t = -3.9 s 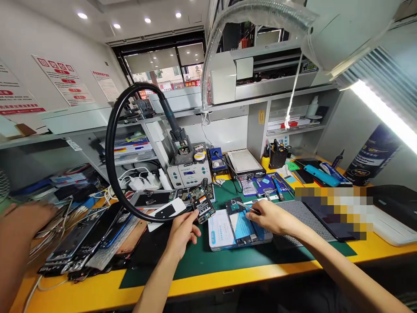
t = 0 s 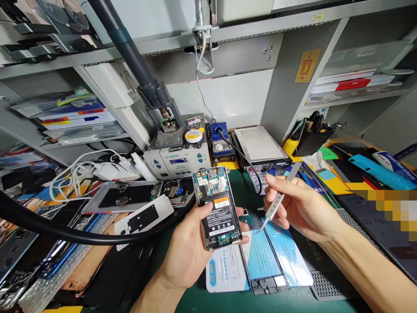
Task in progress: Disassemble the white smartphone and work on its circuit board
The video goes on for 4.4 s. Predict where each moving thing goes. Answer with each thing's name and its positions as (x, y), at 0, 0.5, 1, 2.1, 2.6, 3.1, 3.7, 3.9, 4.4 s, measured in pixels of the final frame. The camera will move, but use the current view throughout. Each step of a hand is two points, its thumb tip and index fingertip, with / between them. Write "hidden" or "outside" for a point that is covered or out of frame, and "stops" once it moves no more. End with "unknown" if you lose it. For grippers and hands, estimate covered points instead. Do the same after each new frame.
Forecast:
opened smartphone with exposed battery and circuit board: (218, 208) (220, 219) (222, 227) (226, 240) stops
curved metal tweezers: (279, 197) (285, 188) (288, 189) (296, 199) (296, 196) (289, 195) (290, 195) (289, 194) (296, 191)
left hand: (211, 202)/(235, 207) (212, 202)/(243, 216) (223, 208)/(241, 220) (237, 225)/(242, 223) (238, 225)/(244, 226) (233, 224)/(241, 222) (232, 223)/(237, 220) stops
right hand: (267, 177)/(268, 200) (267, 185)/(282, 196) (267, 198)/(256, 185) (259, 199)/(256, 196) (259, 196)/(257, 196) (254, 194)/(247, 191) (255, 193)/(247, 191) (256, 193)/(248, 192) (267, 191)/(260, 191)

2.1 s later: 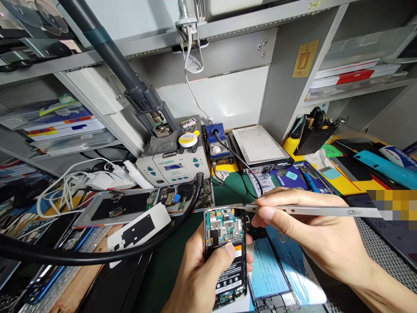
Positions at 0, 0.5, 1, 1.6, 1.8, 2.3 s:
curved metal tweezers: (303, 210) (302, 207) (294, 205) (295, 205) (294, 204) (302, 200)
right hand: (260, 211)/(257, 207) (260, 208)/(257, 207) (254, 204)/(247, 199) (255, 202)/(247, 200) (256, 203)/(248, 201) (268, 201)/(261, 199)

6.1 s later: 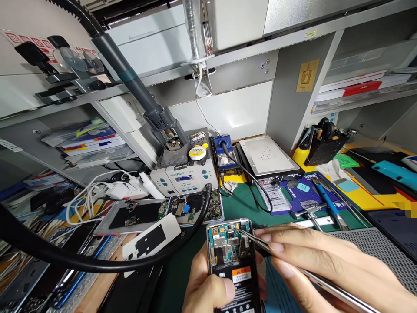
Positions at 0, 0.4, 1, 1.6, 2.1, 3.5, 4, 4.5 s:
opened smartphone with exposed battery and circuit board: hidden (232, 272) (232, 274) (231, 274) (221, 263) (96, 247) (120, 276) (199, 256)
black phone midframe: (278, 286) (278, 286) (278, 286) (278, 286) (278, 286) (278, 282) (209, 246) (166, 224)
curved metal tweezers: (306, 274) (339, 231) (345, 221) (336, 221) (270, 215) hidden hidden hidden
right hand: (281, 257)/(270, 259) (299, 217)/(293, 217) (298, 212)/(293, 208) (299, 212)/(292, 211) (270, 226)/(288, 234) (294, 275)/(289, 269) unknown

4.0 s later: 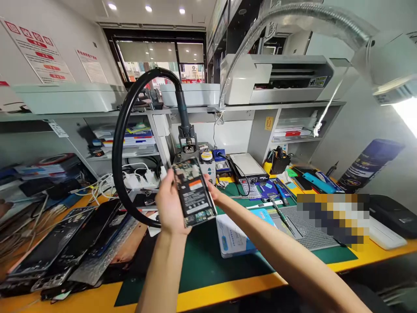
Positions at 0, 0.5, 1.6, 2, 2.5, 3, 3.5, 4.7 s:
opened smartphone with exposed battery and circuit board: (194, 191) (223, 190) (230, 186) (231, 185) (232, 185) (233, 187) (234, 187) (237, 187)
black phone midframe: (213, 215) (179, 204) stops
left hand: (174, 171)/(197, 168) (209, 169)/(233, 174) (229, 189)/(232, 181) (233, 194)/(226, 178) (236, 196)/(225, 177) (236, 199)/(223, 178) (238, 199)/(226, 177) (243, 198)/(227, 176)

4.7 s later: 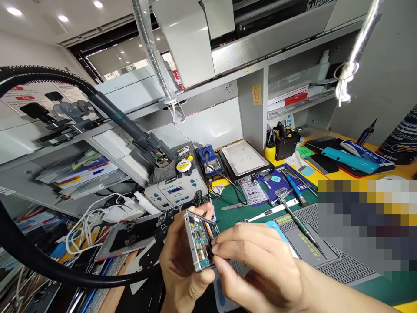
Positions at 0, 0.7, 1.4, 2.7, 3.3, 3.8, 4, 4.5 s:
opened smartphone with exposed battery and circuit board: (201, 241) (205, 241) (201, 240) (210, 244) (217, 243) (217, 249) (217, 250) (215, 245)
left hand: (208, 272)/(192, 211) (213, 273)/(198, 211) (200, 276)/(196, 212) (185, 229)/(209, 212) (195, 213)/(216, 202) (212, 227)/(223, 224) (216, 237)/(222, 223) (216, 247)/(218, 216)
right hand: (221, 263)/(211, 266) (225, 260)/(218, 264) (210, 268)/(214, 256) (219, 247)/(225, 258) (217, 238)/(215, 237) (223, 238)/(224, 239) (225, 221)/(226, 222) (210, 232)/(212, 246)

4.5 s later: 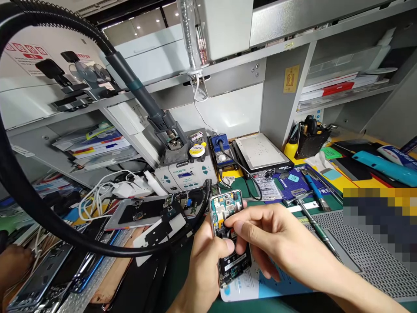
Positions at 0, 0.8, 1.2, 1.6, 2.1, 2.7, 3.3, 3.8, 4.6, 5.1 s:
left hand: (232, 239)/(235, 207) (229, 238)/(230, 207) (233, 237)/(240, 205) (230, 238)/(232, 207) (227, 237)/(232, 202) (222, 224)/(230, 203) (217, 224)/(226, 203) (223, 226)/(231, 201) (231, 229)/(241, 211) (232, 229)/(242, 208)
right hand: (229, 223)/(227, 237) (228, 219)/(222, 228) (227, 217)/(225, 231) (230, 220)/(228, 228) (240, 237)/(223, 242) (256, 212)/(241, 216) (241, 227)/(232, 227) (241, 229)/(226, 226) (243, 225)/(238, 237) (244, 225)/(237, 235)

